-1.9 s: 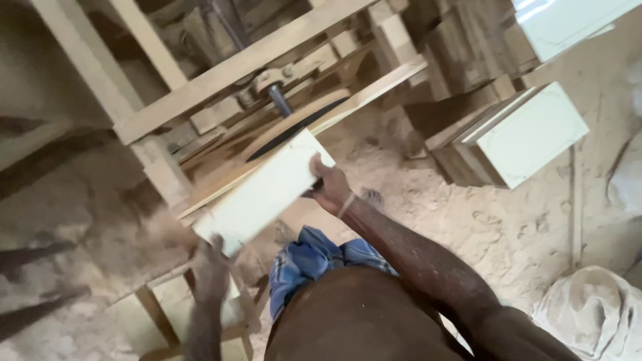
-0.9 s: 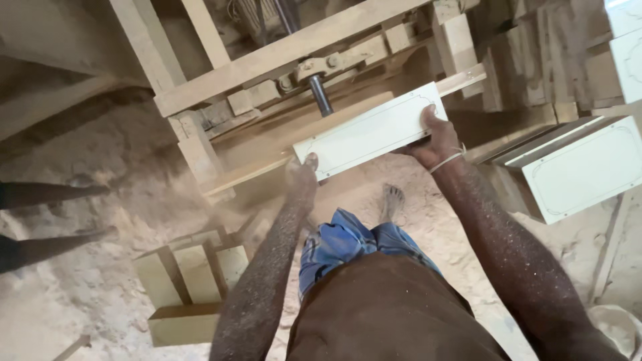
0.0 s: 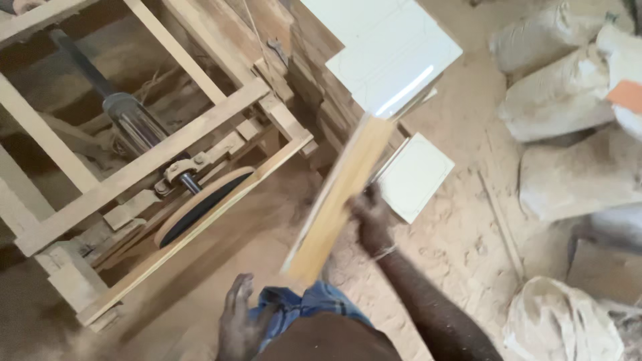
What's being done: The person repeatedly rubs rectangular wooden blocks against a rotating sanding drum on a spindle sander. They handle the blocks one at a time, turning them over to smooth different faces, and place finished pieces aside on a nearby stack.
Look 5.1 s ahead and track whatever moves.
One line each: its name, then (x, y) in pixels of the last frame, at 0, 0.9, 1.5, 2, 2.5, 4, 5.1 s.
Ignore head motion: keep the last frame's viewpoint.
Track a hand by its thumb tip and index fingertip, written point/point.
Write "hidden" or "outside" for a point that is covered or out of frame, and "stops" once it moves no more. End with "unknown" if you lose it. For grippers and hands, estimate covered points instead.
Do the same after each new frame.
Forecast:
white-faced rectangular wooden block: (338, 199) hidden hidden (384, 97) stops
white-faced rectangular wooden block: outside outside (211, 312) (236, 281) (252, 268) (171, 274) (258, 227)
left hand: (275, 307)/(250, 277) outside (238, 330)/(191, 357) (206, 250)/(210, 244) (215, 236)/(221, 238) (122, 319)/(136, 312) (237, 276)/(206, 259)

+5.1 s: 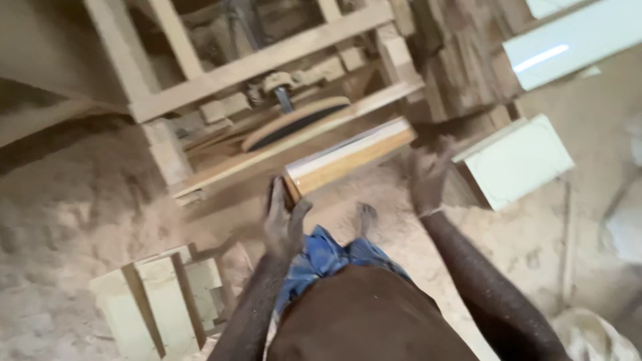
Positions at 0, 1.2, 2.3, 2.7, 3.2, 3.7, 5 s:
white-faced rectangular wooden block: (349, 158) (345, 188) (340, 192) (267, 179) (261, 175) (334, 141) (330, 181)
left hand: (307, 199)/(284, 174) (316, 151)/(318, 157) (305, 207)/(296, 188) (213, 211)/(224, 209) (206, 198)/(216, 200) (278, 166)/(284, 168) (282, 227)/(268, 210)
right hand: (412, 151)/(421, 140) (337, 133)/(345, 146) (349, 205)/(352, 183) (311, 159)/(297, 161) (302, 158)/(291, 161) (371, 123)/(364, 127) (386, 167)/(362, 157)

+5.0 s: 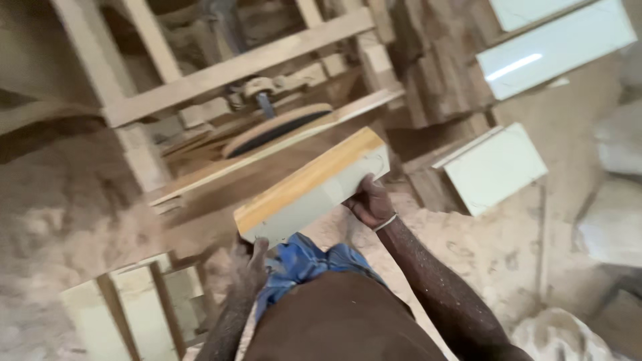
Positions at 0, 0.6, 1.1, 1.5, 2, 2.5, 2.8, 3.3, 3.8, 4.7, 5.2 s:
white-faced rectangular wooden block: (313, 188) (248, 177) (289, 157) (345, 124) (361, 179) (346, 201) (342, 219) (346, 225) (324, 222) (413, 172) (593, 30)
left hand: (263, 235)/(249, 217) (197, 199)/(204, 199) (243, 180)/(248, 178) (299, 142)/(300, 150) (310, 234)/(269, 205) (342, 229)/(310, 183) (343, 240)/(315, 194) (338, 260)/(306, 209) (274, 274)/(250, 231) (345, 249)/(336, 206) (297, 256)/(280, 238)
right hand: (368, 173)/(345, 163) (292, 159)/(283, 163) (335, 142)/(327, 147) (387, 111)/(377, 116) (418, 174)/(390, 148) (351, 223)/(352, 181) (346, 237)/(351, 192) (337, 248)/(339, 200) (392, 210)/(402, 185) (431, 183)/(422, 179) (580, 34)/(568, 38)

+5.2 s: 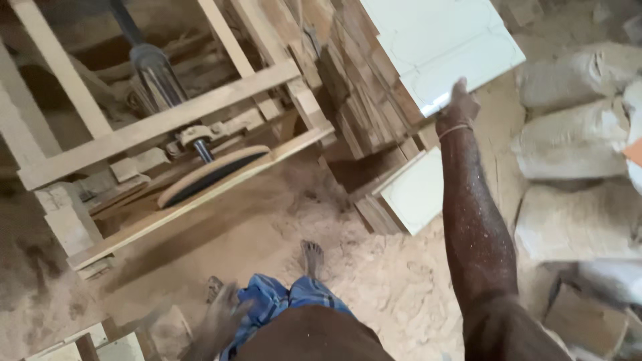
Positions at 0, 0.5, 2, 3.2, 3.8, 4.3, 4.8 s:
white-faced rectangular wooden block: (464, 72) hidden hidden (429, 96) stops
white-faced rectangular wooden block: (122, 351) (122, 351) (264, 253) (300, 215) (195, 239) (251, 217) (293, 170)
left hand: (253, 302)/(235, 284) outside (201, 214)/(210, 218) (257, 242)/(237, 220) (107, 275)/(120, 274) (177, 245)/(187, 245) (236, 192)/(240, 194)
right hand: (468, 73)/(461, 77) (367, 159)/(374, 148) (226, 197)/(234, 214) (283, 227)/(285, 201) (230, 201)/(215, 202) (282, 176)/(274, 178) (329, 137)/(321, 142)

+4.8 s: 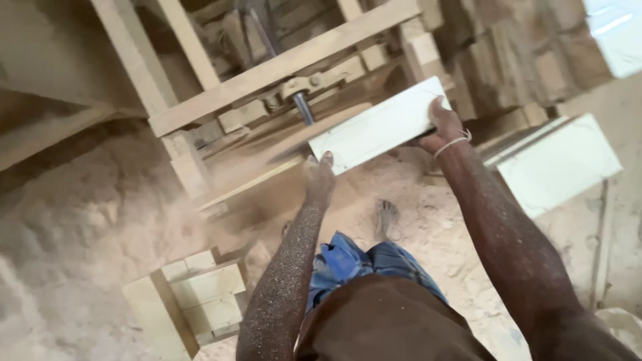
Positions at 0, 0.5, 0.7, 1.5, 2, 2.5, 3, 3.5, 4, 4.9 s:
white-faced rectangular wooden block: (379, 125) (354, 202) (335, 206) (375, 194) (364, 186) (266, 184) (298, 178) (385, 131) (416, 185) outside
left hand: (328, 149)/(330, 151) (336, 226)/(314, 201) (307, 191)/(303, 179) (341, 154)/(340, 165) (346, 200)/(329, 174) (215, 220)/(222, 214) (244, 206)/(251, 203) (333, 158)/(334, 157) (351, 232)/(333, 205) (364, 236)/(345, 202)
right hand: (438, 93)/(424, 98) (359, 224)/(366, 184) (324, 173)/(329, 164) (362, 141)/(374, 146) (370, 200)/(370, 158) (325, 159)/(310, 160) (350, 150)/(340, 152) (442, 99)/(430, 106) (495, 166)/(466, 141) outside/(641, 49)

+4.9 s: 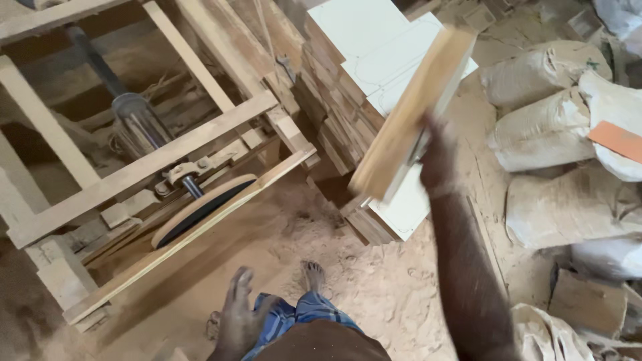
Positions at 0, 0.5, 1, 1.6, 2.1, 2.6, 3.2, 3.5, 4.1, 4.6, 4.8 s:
white-faced rectangular wooden block: (413, 115) (419, 36) hidden hidden (362, 39) (362, 39) (362, 39) (362, 39) hidden hidden hidden
white-faced rectangular wooden block: outside outside outside outside (193, 311) (190, 293) (251, 250) (244, 256) (143, 287) (146, 260) (175, 234)
left hand: (276, 299)/(251, 270) (245, 323)/(221, 317) outside outside (215, 286)/(206, 272) (201, 253)/(207, 252) (248, 217)/(249, 229) (244, 225)/(245, 222) (120, 336)/(133, 329) (125, 305)/(140, 305) (159, 282)/(171, 278)
right hand: (428, 116)/(412, 110) (422, 31)/(443, 42) unknown

